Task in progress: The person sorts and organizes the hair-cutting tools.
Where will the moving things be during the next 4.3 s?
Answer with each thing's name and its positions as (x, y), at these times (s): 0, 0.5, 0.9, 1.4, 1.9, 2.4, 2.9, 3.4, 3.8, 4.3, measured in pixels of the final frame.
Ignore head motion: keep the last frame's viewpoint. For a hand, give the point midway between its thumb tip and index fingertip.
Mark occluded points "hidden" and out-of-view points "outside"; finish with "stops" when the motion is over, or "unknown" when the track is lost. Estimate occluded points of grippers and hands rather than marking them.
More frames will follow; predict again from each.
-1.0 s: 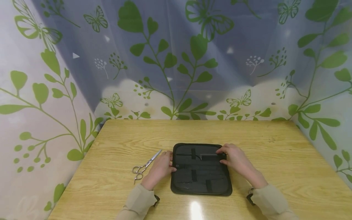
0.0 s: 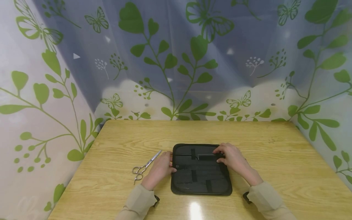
left hand: (175, 159) (175, 160) (175, 159) (175, 160) (169, 154) (150, 158) (150, 164) (150, 164) (150, 162) (153, 157)
right hand: (213, 155) (216, 154) (213, 156) (212, 156) (212, 157) (214, 162) stops

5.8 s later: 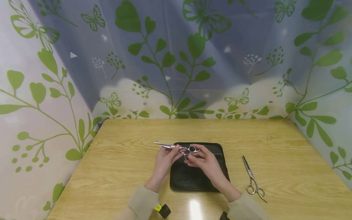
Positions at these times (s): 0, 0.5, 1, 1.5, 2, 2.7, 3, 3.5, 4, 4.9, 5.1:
silver pointed cutting scissors: (178, 149) (182, 150) (187, 148) (207, 148) (231, 166) (235, 179) (233, 182) (226, 183) (222, 182) (216, 181) (215, 181)
left hand: (179, 144) (183, 146) (186, 147) (180, 143) (175, 155) (176, 170) stops
right hand: (189, 149) (191, 148) (197, 145) (217, 145) (238, 161) (240, 172) (239, 177) (235, 178) (231, 177) (225, 175) (224, 175)

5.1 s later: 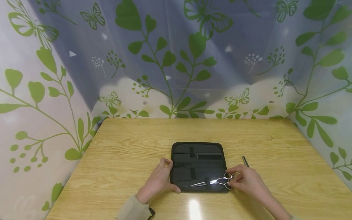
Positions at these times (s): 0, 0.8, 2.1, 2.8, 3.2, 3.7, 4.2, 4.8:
silver pointed cutting scissors: (215, 182) (213, 183) (208, 182) (205, 183) stops
right hand: (224, 175) (224, 178) (219, 175) (215, 174) (215, 174) (215, 176) stops

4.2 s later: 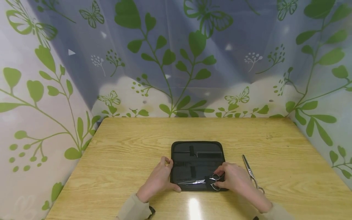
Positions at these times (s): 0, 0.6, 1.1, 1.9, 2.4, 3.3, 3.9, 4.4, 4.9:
silver thinning shears: (252, 175) (252, 175) (252, 175) (252, 177) (251, 175) (252, 175) (255, 172) (237, 169) (218, 161)
left hand: (176, 171) (176, 171) (176, 172) (177, 171) (176, 171) (177, 171) (178, 160) (196, 159) (195, 156)
right hand: (213, 177) (213, 176) (215, 169) (244, 162) (241, 163) (242, 164) (243, 155) (225, 148) (213, 148)

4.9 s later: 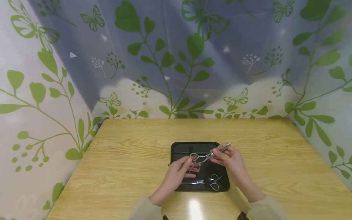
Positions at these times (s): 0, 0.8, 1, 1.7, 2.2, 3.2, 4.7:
silver thinning shears: (208, 156) (198, 156) (197, 157) (173, 160) (168, 169) (177, 171) (186, 172)
left hand: (194, 157) (183, 150) (182, 151) (161, 153) (157, 160) (164, 168) (172, 171)
right hand: (212, 148) (207, 151) (206, 153) (218, 158) (216, 164) stops

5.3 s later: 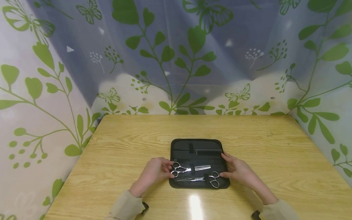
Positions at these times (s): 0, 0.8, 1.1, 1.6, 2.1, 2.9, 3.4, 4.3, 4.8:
silver thinning shears: (188, 169) (192, 168) (192, 168) (195, 169) stops
left hand: (174, 168) (177, 169) (179, 169) (181, 168) (183, 168) (185, 167) (184, 162) (171, 147) (172, 148)
right hand: (218, 161) (218, 161) (218, 162) (218, 162) (218, 162) (218, 160) (218, 156) (221, 148) (220, 146)

